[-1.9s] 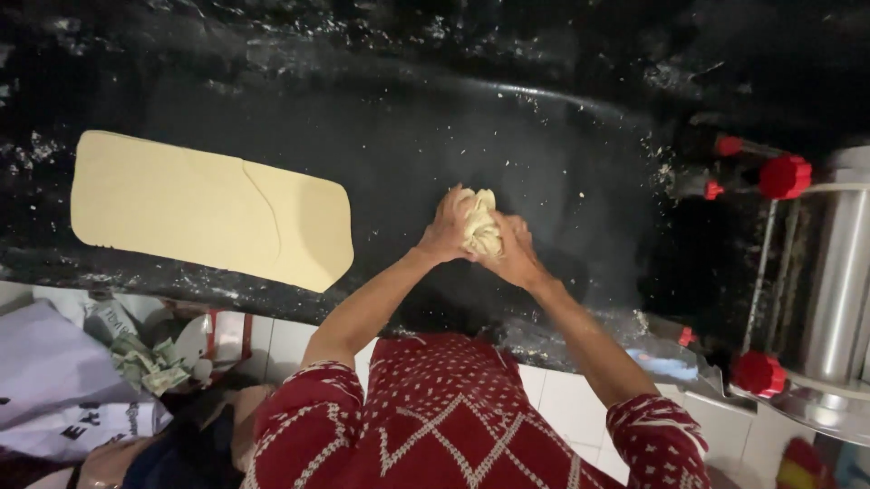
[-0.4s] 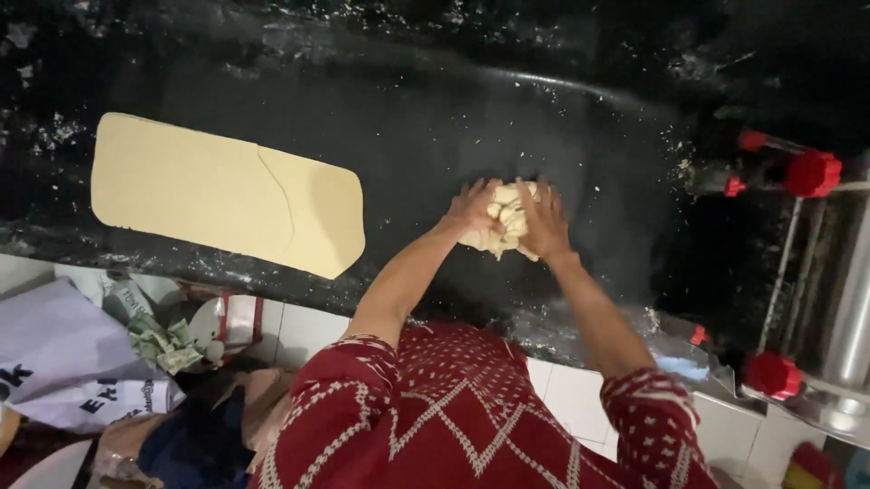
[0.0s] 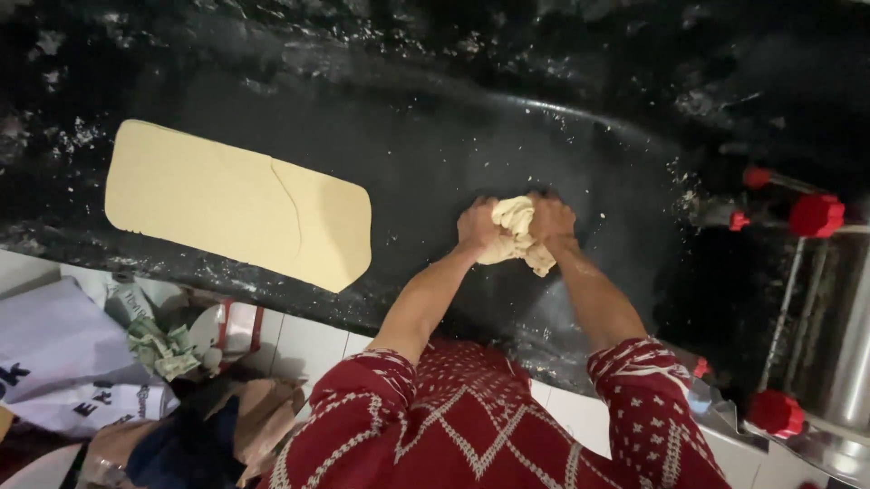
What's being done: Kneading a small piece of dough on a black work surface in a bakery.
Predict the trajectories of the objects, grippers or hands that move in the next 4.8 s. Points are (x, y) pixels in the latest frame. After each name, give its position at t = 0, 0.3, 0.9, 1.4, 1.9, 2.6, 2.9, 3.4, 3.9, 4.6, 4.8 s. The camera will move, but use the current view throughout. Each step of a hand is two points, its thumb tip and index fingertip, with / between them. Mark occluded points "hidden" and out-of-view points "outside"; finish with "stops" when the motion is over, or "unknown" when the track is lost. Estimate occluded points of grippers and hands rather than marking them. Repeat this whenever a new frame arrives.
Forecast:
small lump of pale dough: (514, 231) (510, 219) (528, 217) (520, 213) (478, 253) (500, 242) (497, 229) (501, 256) (502, 239) (496, 240) (490, 239)
left hand: (504, 226)/(499, 207) (511, 227)/(490, 209) (495, 270)/(538, 210) (505, 244)/(524, 191) (473, 280)/(470, 235) (493, 264)/(492, 217) (500, 239)/(486, 202) (491, 275)/(485, 248) (494, 251)/(495, 210) (486, 271)/(487, 209) (478, 267)/(484, 205)
right hand: (536, 219)/(530, 197) (535, 222)/(521, 187) (525, 270)/(536, 224) (519, 235)/(531, 187) (483, 290)/(475, 247) (506, 264)/(506, 234) (502, 237)/(511, 213) (506, 281)/(517, 276) (497, 243)/(513, 202) (497, 267)/(511, 238) (482, 272)/(502, 204)

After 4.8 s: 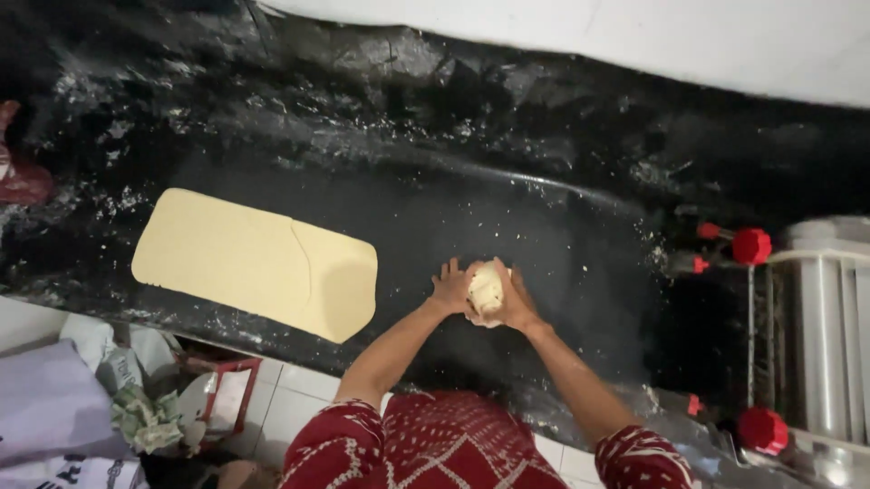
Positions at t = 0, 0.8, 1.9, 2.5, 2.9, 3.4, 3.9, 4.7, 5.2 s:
small lump of pale dough: (487, 291) (502, 288) (510, 277) (513, 280) (502, 271) (507, 293) (507, 292) (507, 278) (503, 278)
left hand: (476, 318)/(481, 262) (507, 284)/(496, 254) (503, 283)/(504, 248) (517, 307)/(496, 246) (503, 265)/(493, 243) (491, 312)/(488, 267) (494, 298)/(513, 267) (500, 286)/(494, 253) (493, 297)/(501, 253)
right hand: (480, 319)/(496, 257) (509, 295)/(524, 264) (506, 293)/(523, 256) (502, 316)/(519, 258) (495, 276)/(518, 251) (517, 305)/(535, 291) (492, 308)/(511, 264) (499, 319)/(502, 290) (501, 296)/(509, 251)

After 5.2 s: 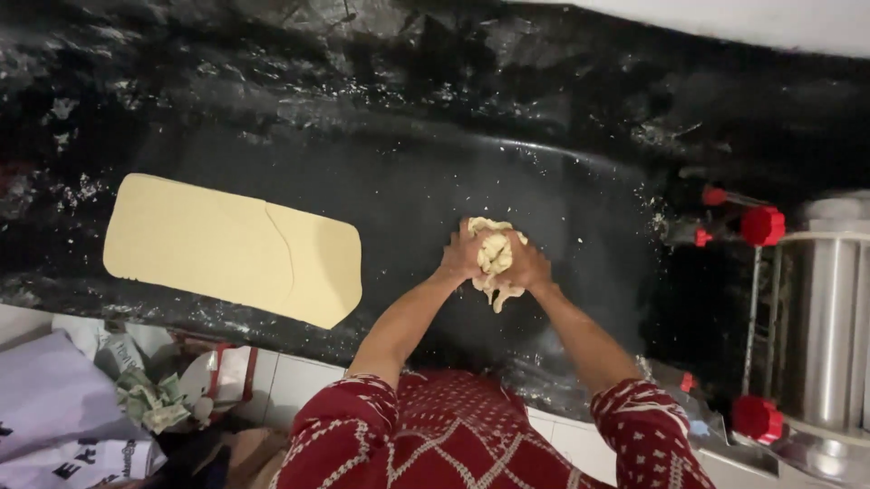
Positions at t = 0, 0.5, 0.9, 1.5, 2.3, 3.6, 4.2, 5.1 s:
left hand: (485, 278)/(492, 231) (491, 259)/(484, 230) (487, 291)/(478, 241) (497, 276)/(488, 241) (492, 288)/(485, 250) (476, 276)/(473, 236) (491, 279)/(483, 248) (497, 294)/(491, 227)
right hand: (493, 279)/(500, 230) (515, 248)/(519, 237) (496, 296)/(500, 277) (499, 274)/(503, 243) (505, 294)/(515, 266) (493, 299)/(523, 234) (499, 274)/(511, 239) (500, 267)/(514, 237)

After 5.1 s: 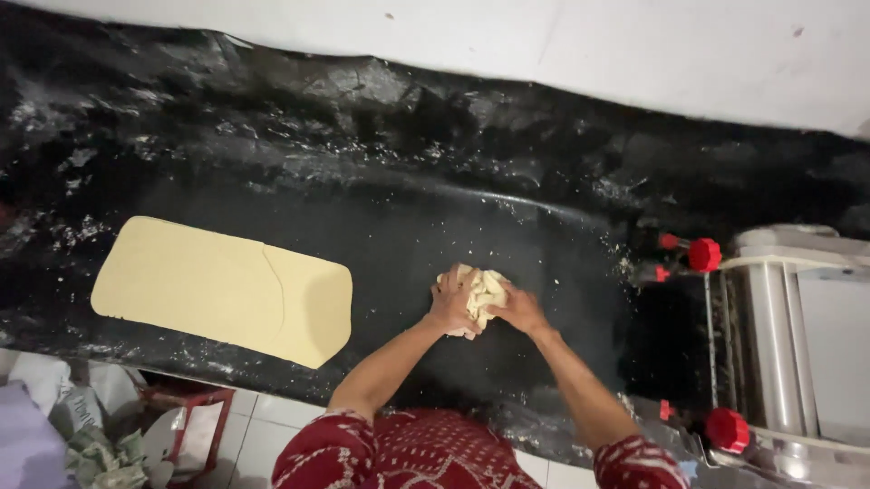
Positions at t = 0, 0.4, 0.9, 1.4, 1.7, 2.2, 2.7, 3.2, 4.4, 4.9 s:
small lump of pale dough: (478, 295) (472, 301) (472, 301) (476, 325) (480, 325) (485, 308) (477, 316) (480, 313) (485, 301) (492, 291)
left hand: (482, 333)/(475, 271) (468, 309)/(478, 272) (469, 301)/(479, 272) (474, 346)/(473, 302) (476, 345)/(471, 305) (483, 314)/(462, 288) (461, 331)/(455, 290) (466, 305)/(467, 288) (501, 323)/(491, 273) (492, 302)/(458, 264)
right hand: (484, 306)/(496, 280) (471, 316)/(482, 273) (476, 301)/(489, 289) (481, 337)/(496, 299) (487, 340)/(484, 301) (490, 303)/(505, 288) (492, 326)/(502, 292) (478, 321)/(486, 292) (475, 294)/(513, 264) (499, 267)/(512, 271)

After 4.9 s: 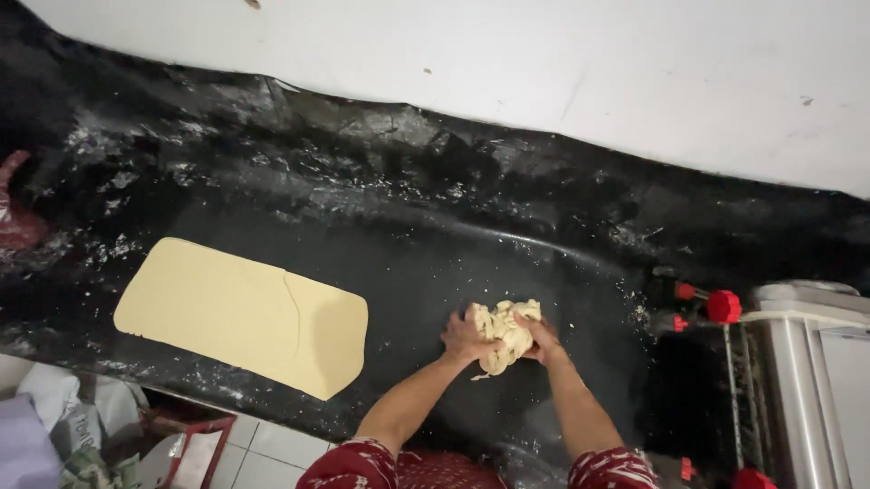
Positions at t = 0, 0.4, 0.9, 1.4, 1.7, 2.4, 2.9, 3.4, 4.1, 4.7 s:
small lump of pale dough: (503, 334) (488, 345) (497, 345) (494, 346) (492, 344) (488, 343) (495, 323) (486, 331) (489, 324) (492, 338)
left hand: (504, 345)/(471, 305) (497, 346)/(481, 321) (500, 372)/(488, 313) (494, 364)/(483, 313) (499, 337)/(472, 303) (488, 354)/(468, 324) (494, 336)/(483, 310) (496, 335)/(481, 319) (496, 313)/(480, 292) (479, 340)/(468, 297)
right hand: (511, 310)/(524, 315) (506, 325)/(498, 338) (494, 353)/(516, 319) (490, 333)/(509, 318) (499, 327)/(515, 329) (485, 354)/(502, 329) (491, 341)/(505, 319) (485, 373)/(501, 319) (502, 333)/(513, 308) (500, 370)/(503, 326)

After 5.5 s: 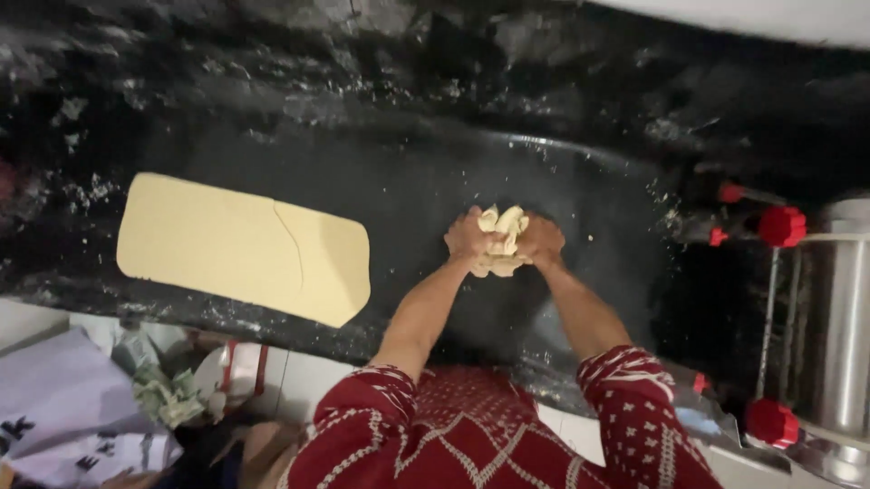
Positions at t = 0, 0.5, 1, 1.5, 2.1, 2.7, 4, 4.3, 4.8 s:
left hand: (505, 236)/(481, 219) (496, 233)/(490, 210) (496, 263)/(498, 199) (508, 246)/(493, 211) (482, 265)/(479, 226) (511, 245)/(515, 207) (481, 279)/(491, 221) (493, 260)/(491, 214) (500, 238)/(466, 222)
right hand: (508, 238)/(517, 219) (498, 260)/(512, 239) (500, 269)/(510, 207) (511, 244)/(522, 221) (502, 272)/(522, 220) (506, 245)/(512, 215) (490, 288)/(518, 224) (494, 257)/(513, 215) (507, 242)/(514, 246)

